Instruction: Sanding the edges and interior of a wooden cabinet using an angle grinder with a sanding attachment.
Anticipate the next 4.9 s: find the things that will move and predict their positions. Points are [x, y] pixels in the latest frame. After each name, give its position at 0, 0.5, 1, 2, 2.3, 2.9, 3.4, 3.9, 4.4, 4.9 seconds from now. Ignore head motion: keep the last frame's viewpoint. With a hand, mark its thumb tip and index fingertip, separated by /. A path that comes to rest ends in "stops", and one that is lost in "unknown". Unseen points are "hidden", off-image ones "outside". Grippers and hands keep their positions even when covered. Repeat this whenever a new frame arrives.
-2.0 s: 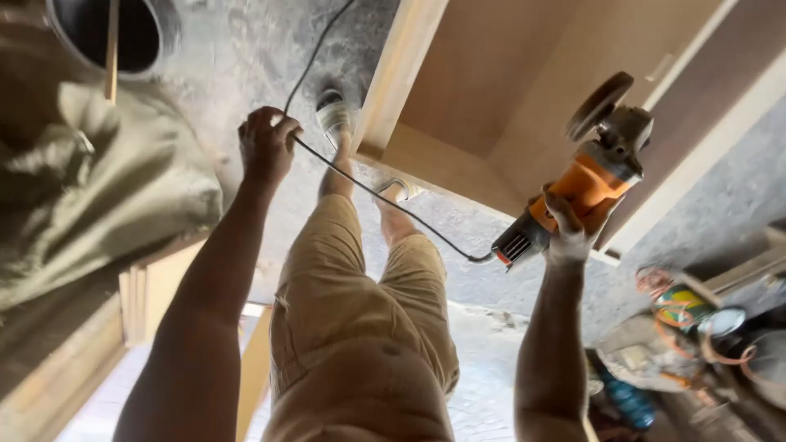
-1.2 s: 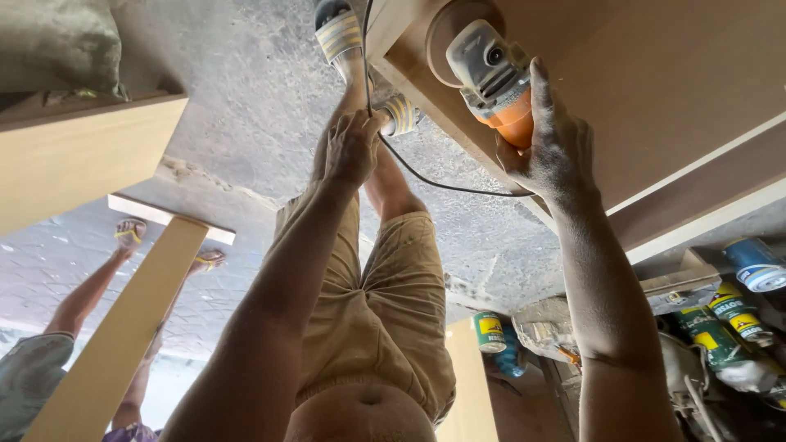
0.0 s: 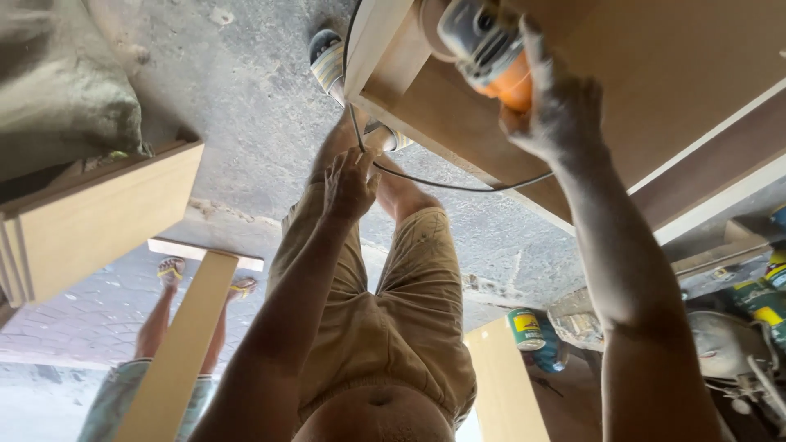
orange angle grinder with sanding disc: [504, 76] [509, 78] [665, 17] outside outside outside outside [563, 185] [473, 182] [456, 122]
black power cord: [381, 168] [380, 162] [385, 163] [476, 10] outside outside outside [309, 97] [285, 137] [251, 100]
left hand: [375, 175]/[377, 148] [378, 175]/[379, 149] [376, 180]/[367, 158] [472, 27]/[454, 6] outside outside outside [294, 79]/[296, 69] [281, 137]/[287, 129] [245, 98]/[253, 91]
right hand: [517, 101]/[533, 19] [525, 99]/[516, 18] outside outside outside outside unknown

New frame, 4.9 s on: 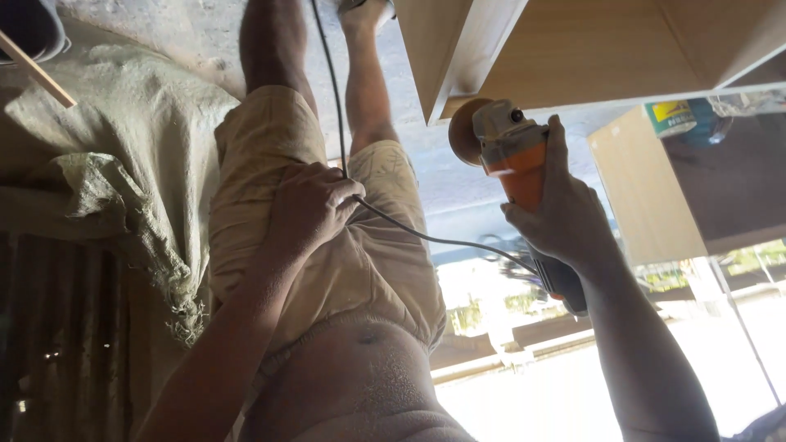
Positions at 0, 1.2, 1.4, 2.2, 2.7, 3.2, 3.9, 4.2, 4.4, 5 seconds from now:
orange angle grinder with sanding disc: [523, 178] [548, 166] [519, 160] [530, 158] [542, 250] [541, 291] [569, 262] hidden hidden hidden
black power cord: [362, 203] [347, 183] [347, 180] [346, 176] [314, 167] [325, 166] hidden hidden hidden hidden
left hand: [358, 202]/[360, 196] [345, 184]/[349, 174] [347, 181]/[350, 172] [344, 176]/[346, 168] [305, 162]/[315, 149] [276, 156]/[276, 121] unknown
right hand: [511, 214]/[552, 125] [524, 193]/[582, 111] [504, 194]/[549, 108] [519, 185]/[561, 109] [520, 258]/[596, 213] [543, 301]/[563, 271] [615, 272]/[592, 208] unknown

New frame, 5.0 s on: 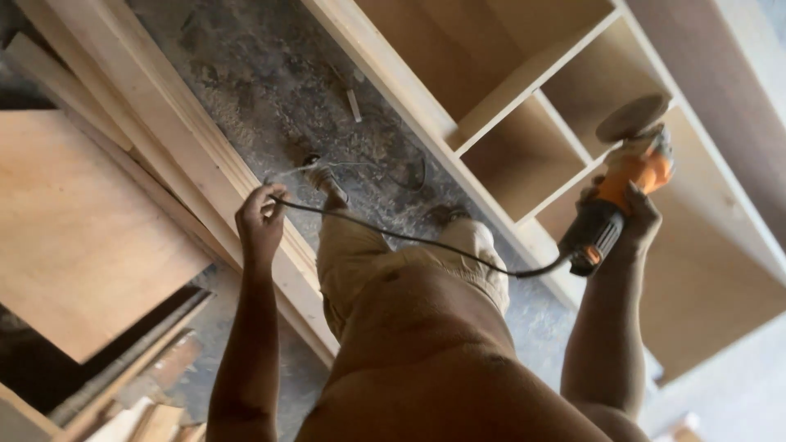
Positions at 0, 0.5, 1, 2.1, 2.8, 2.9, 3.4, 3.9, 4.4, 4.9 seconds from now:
orange angle grinder with sanding disc: [620, 190] [490, 126] outside outside outside outside outside outside outside outside
black power cord: [332, 215] [224, 83] outside outside outside outside outside outside outside [267, 45]
left hand: [287, 196]/[280, 189] [188, 49]/[183, 37] outside outside outside outside outside outside outside [255, 42]/[266, 37]
right hand: [622, 184]/[613, 171] [483, 112]/[488, 113] outside outside outside outside outside outside outside outside

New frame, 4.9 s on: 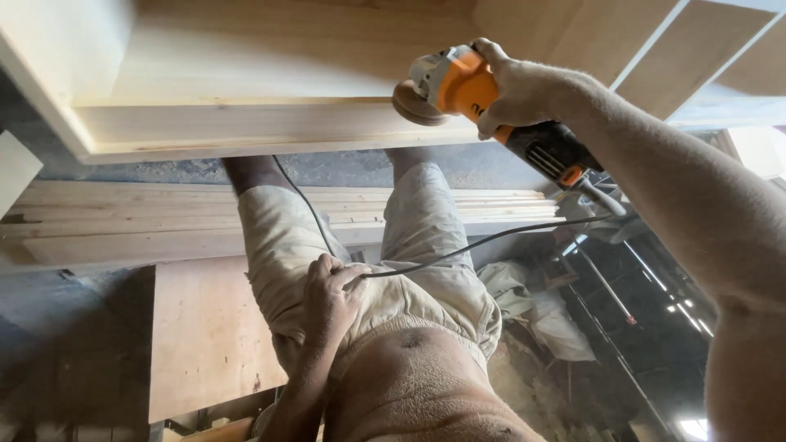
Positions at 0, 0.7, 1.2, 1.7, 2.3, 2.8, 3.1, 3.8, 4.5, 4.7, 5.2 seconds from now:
orange angle grinder with sanding disc: [485, 98] [618, 103] [629, 96] [465, 88] [513, 88] [213, 77] [163, 73] [235, 226] [174, 203] [153, 217] [158, 225]
black power cord: [375, 275] [457, 252] [462, 253] [412, 266] [390, 281] [299, 315] [275, 324] [115, 424] [80, 441] outside [43, 441]
left hand: [364, 281]/[365, 268] [451, 255]/[451, 248] [455, 255]/[455, 248] [410, 267]/[412, 260] [385, 282]/[384, 275] [300, 314]/[295, 311] [275, 324]/[270, 322] [113, 384]/[123, 376] [87, 389]/[96, 374] [72, 394]/[81, 375] [41, 402]/[80, 377]
right hand: [486, 133]/[479, 42] [615, 126]/[619, 59] [620, 122]/[626, 57] [479, 120]/[452, 31] [506, 113]/[506, 46] [221, 123]/[199, 30] [170, 115]/[202, 87] [223, 260]/[221, 166] [150, 237]/[167, 172] [129, 246]/[158, 173] [142, 258]/[178, 167]

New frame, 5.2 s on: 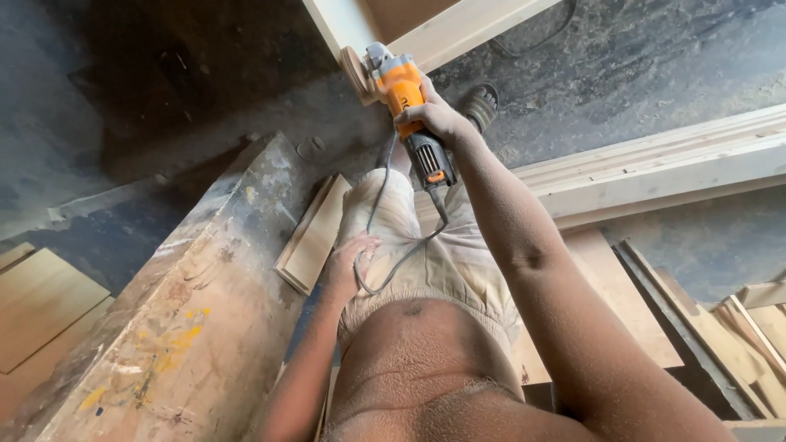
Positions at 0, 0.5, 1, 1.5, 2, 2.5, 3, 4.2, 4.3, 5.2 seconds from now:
orange angle grinder with sanding disc: [405, 104] [402, 107] [424, 105] [403, 105] [495, 66] [734, 208] outside outside outside outside
black power cord: [366, 289] [363, 289] [360, 284] [352, 281] [341, 263] [604, 288] [716, 197] outside outside hidden
left hand: [362, 261]/[380, 244] [359, 264]/[379, 244] [361, 250]/[375, 239] [357, 255]/[365, 233] [337, 235]/[346, 229] [534, 275]/[557, 230] [762, 297]/outside outside outside outside
right hand: [398, 119]/[411, 63] [395, 122]/[409, 62] [416, 116]/[427, 59] [394, 118]/[408, 63] [480, 73]/[490, 19] [725, 208]/[733, 179] outside outside outside outside

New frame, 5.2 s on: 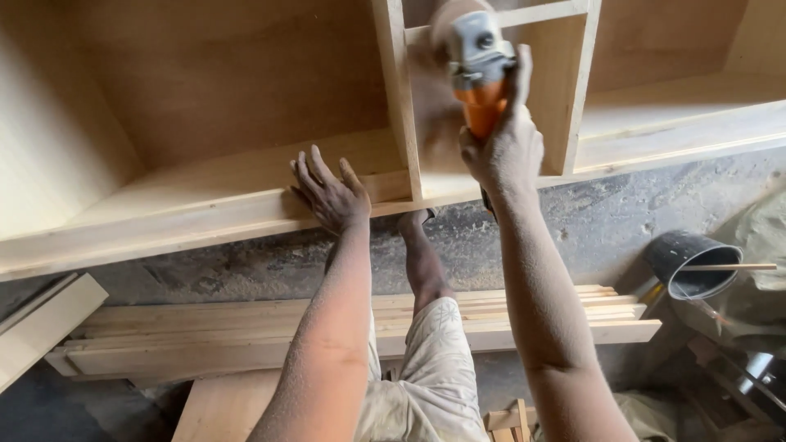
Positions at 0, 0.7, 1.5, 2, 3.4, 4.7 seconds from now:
orange angle grinder with sanding disc: [481, 96] [478, 90] [461, 89] [452, 94] [491, 80] [575, 82]
right hand: [470, 131]/[525, 51] [465, 124]/[521, 45] [457, 125]/[510, 43] [451, 128]/[503, 45] [487, 115]/[548, 50] [556, 111]/[618, 54]

